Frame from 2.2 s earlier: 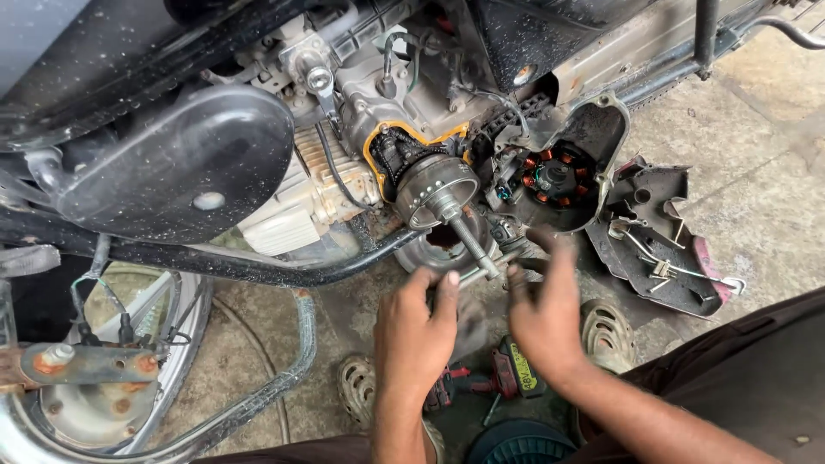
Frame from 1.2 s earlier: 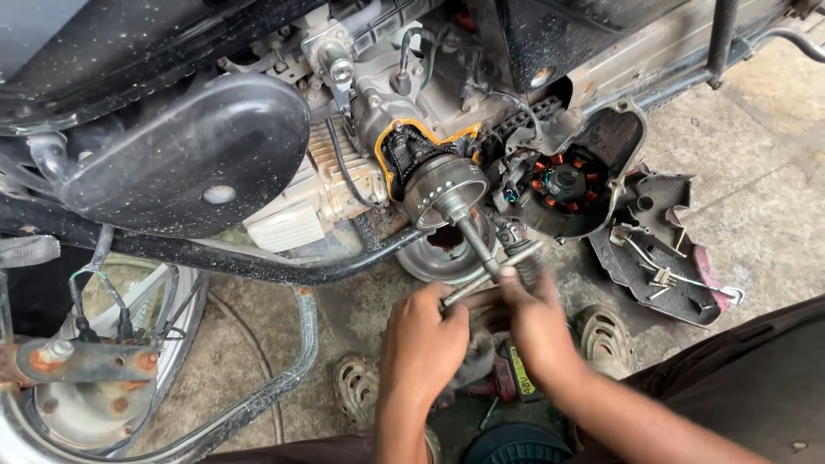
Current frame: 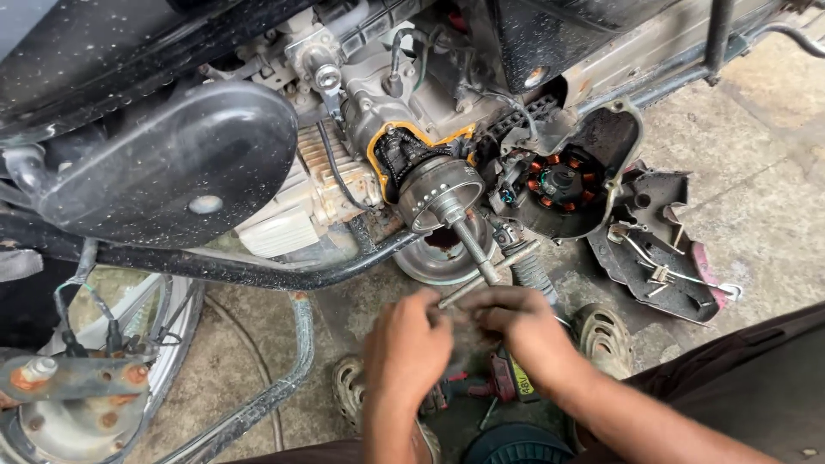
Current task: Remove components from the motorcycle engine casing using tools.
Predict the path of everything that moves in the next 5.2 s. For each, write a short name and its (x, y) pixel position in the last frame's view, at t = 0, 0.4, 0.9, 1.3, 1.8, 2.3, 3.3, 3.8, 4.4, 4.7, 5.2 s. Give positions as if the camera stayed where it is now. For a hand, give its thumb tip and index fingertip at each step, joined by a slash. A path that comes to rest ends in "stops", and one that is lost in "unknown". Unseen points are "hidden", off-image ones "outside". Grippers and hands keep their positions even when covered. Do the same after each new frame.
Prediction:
T-handle flywheel puller: (476, 251) (474, 248) (484, 243) (477, 248) (476, 247) (474, 253) (450, 253) (448, 237) (433, 237) (442, 240) (447, 236)
steel-handled hammer: hidden hidden hidden hidden hidden hidden hidden hidden hidden (813, 346) (403, 427)
dirty grey rag: (474, 329) (501, 319) (496, 319) (502, 297) (509, 320) (490, 330) (467, 336) (463, 312) (450, 317) (463, 322) (477, 312)
left hand: (444, 313)/(437, 294) (465, 295)/(467, 265) (470, 281)/(472, 278) (460, 313)/(456, 281) (501, 300)/(498, 278) (479, 303)/(477, 297) (467, 282)/(474, 289) (454, 261)/(464, 269) (440, 262)/(461, 266) (441, 262)/(462, 274) (455, 258)/(471, 276)
right hand: (494, 322)/(471, 311) (488, 321)/(488, 274) (493, 320)/(504, 260) (514, 248)/(498, 267) (506, 277)/(514, 239) (496, 255)/(497, 254) (562, 319)/(570, 317) outside (684, 393)/(695, 376) (770, 308)/(778, 321) (417, 457)/(424, 410)

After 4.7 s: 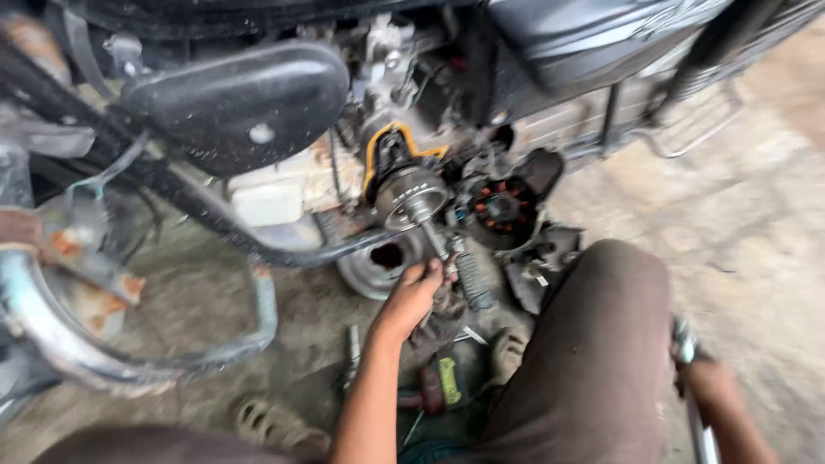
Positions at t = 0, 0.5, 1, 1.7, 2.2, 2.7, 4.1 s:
steel-handled hammer: (693, 387) (415, 375) (405, 404) (518, 304) (641, 239) (673, 253) (576, 266)
dirty grey rag: (441, 320) (456, 312) (452, 321) (444, 320) hidden hidden hidden
left hand: (432, 261)/(446, 276) (445, 260)/(455, 278) (444, 268)/(454, 279) (436, 263)/(440, 280) (436, 260)/(432, 269) (429, 266)/(425, 277) (431, 266)/(422, 257)
right hand: (667, 353)/(671, 365) (429, 400)/(437, 362) (413, 400)/(440, 373) (504, 303)/(510, 302) (605, 285)/(603, 265) (659, 250)/(634, 281) (559, 296)/(562, 278)

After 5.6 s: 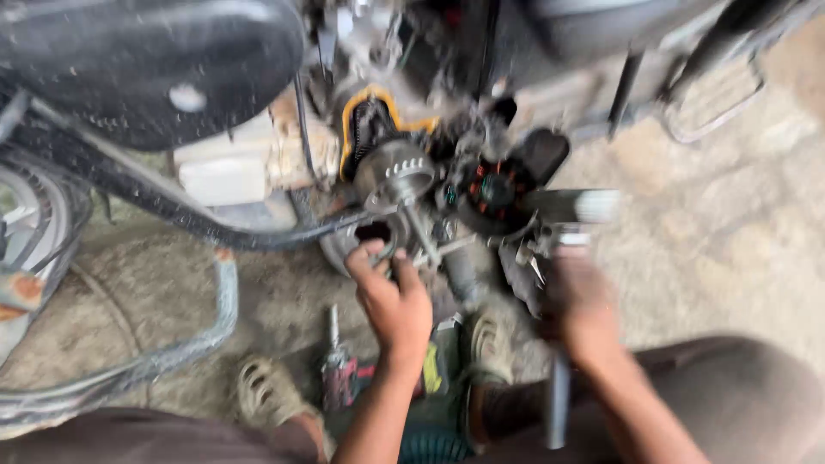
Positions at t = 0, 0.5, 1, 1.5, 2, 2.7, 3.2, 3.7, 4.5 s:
T-handle flywheel puller: (423, 235) (447, 226) (445, 225) (436, 214) (446, 221) (439, 229) (437, 231) (424, 221) (438, 221)
steel-handled hammer: (567, 264) (634, 254) (598, 271) (565, 285) (546, 283) (527, 280) (712, 250) (552, 277) (525, 287)
dirty grey rag: (441, 299) (459, 292) (471, 281) (481, 272) (489, 269) (454, 288) (450, 292) (483, 278) (478, 278)
left hand: (417, 247)/(396, 236) (422, 245)/(407, 236) (421, 239)/(401, 229) (445, 238)/(450, 212) (455, 239)/(456, 218) (425, 244)/(430, 249) (419, 233)/(416, 258) (475, 230)/(460, 237) (448, 234)/(453, 247)
right hand: (583, 258)/(566, 285) (639, 249)/(622, 282) (583, 265)/(560, 296) (575, 280)/(544, 310) (554, 275)/(529, 307) (531, 272)/(514, 303) (709, 260)/(677, 284) (559, 275)/(532, 308) (540, 283)/(510, 315)

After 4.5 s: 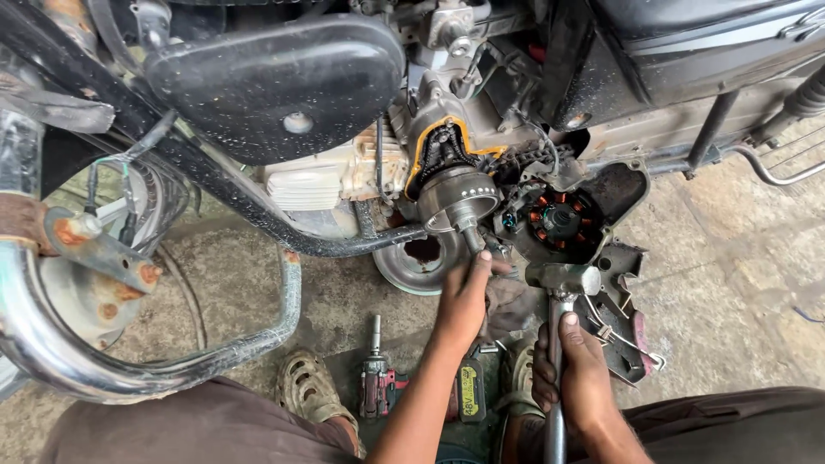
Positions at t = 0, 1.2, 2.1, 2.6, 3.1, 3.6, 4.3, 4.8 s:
round metal flywheel rotor: (458, 198) (458, 198) (460, 198) (448, 203) (455, 212) (467, 231) (523, 319) (553, 366)
T-handle flywheel puller: (474, 242) (495, 254) (494, 254) (488, 258) (494, 276) (502, 295) (423, 372) (416, 351)
steel-handled hammer: (561, 316) (420, 358) stops
dirty grey rag: (512, 303) (424, 323) (426, 327) (425, 328) (427, 335) hidden hidden hidden
left hand: (484, 256)/(487, 269) (523, 279)/(495, 291) (523, 283)/(497, 290) (524, 300)/(498, 304) (521, 313)/(488, 298) (526, 332)/(500, 316) (524, 353)/(505, 352) (525, 348)/(510, 323)
right hand: (576, 313)/(543, 343) (492, 371)/(495, 366) (511, 218)/(489, 236) (470, 211)/(464, 231) (477, 227)/(469, 246) (496, 251)/(487, 267) (538, 329)/(530, 286) (563, 339)/(543, 334)

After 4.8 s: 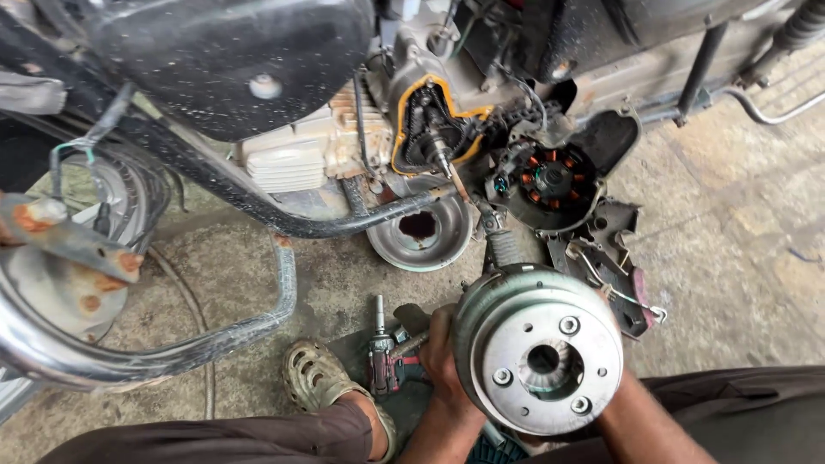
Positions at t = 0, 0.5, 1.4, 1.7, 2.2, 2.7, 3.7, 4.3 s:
round metal flywheel rotor: (538, 351) (538, 351) (669, 260) (634, 287) (614, 287) (610, 301) (596, 319) (576, 292)
T-handle flywheel puller: (409, 345) (416, 335) (571, 293) (565, 319) (645, 318) (608, 357) (626, 361) (617, 331)
left hand: (514, 332)/(497, 308) (535, 328)/(512, 298) (550, 328)/(557, 296) (538, 324)/(545, 297) (532, 327)/(534, 299) (529, 327)/(533, 298) (539, 338)/(543, 314) (528, 349)/(533, 325)
right hand: (558, 316)/(538, 312) (567, 329)/(564, 327) (652, 264)/(680, 249) (628, 287)/(629, 286) (618, 290)/(614, 297) (615, 313)/(616, 311) (612, 321)/(607, 316) (604, 296)/(595, 288)

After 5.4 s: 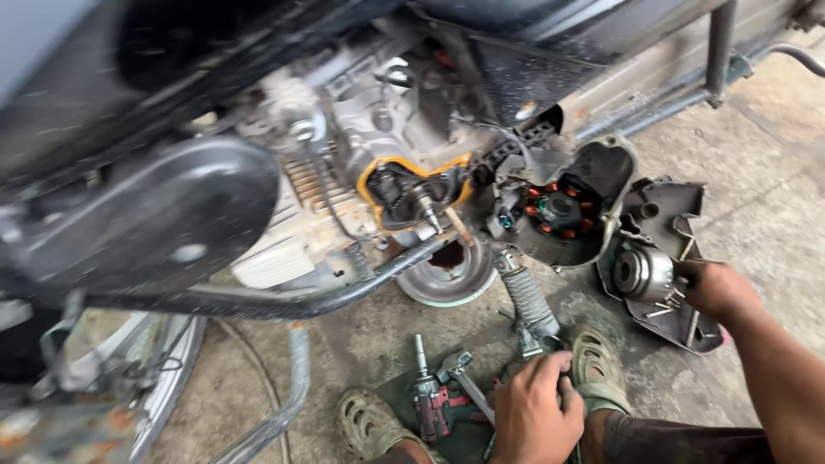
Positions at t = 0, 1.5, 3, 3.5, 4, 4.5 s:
round metal flywheel rotor: (642, 273) (623, 299) stops
T-handle flywheel puller: (681, 280) (667, 332) stops
thin T-handle socket wrench: (554, 338) (554, 338) hidden hidden (466, 301) (463, 297)
left hand: (565, 379)/(566, 355) (434, 351)/(435, 339) (509, 349)/(492, 354) (526, 348)/(519, 349) (458, 325)/(449, 320) (451, 298)/(433, 267)
right hand: (685, 291)/(674, 267) (446, 389)/(441, 332) (541, 347)/(543, 340) (596, 322)/(601, 326) (673, 324)/(675, 316) unknown

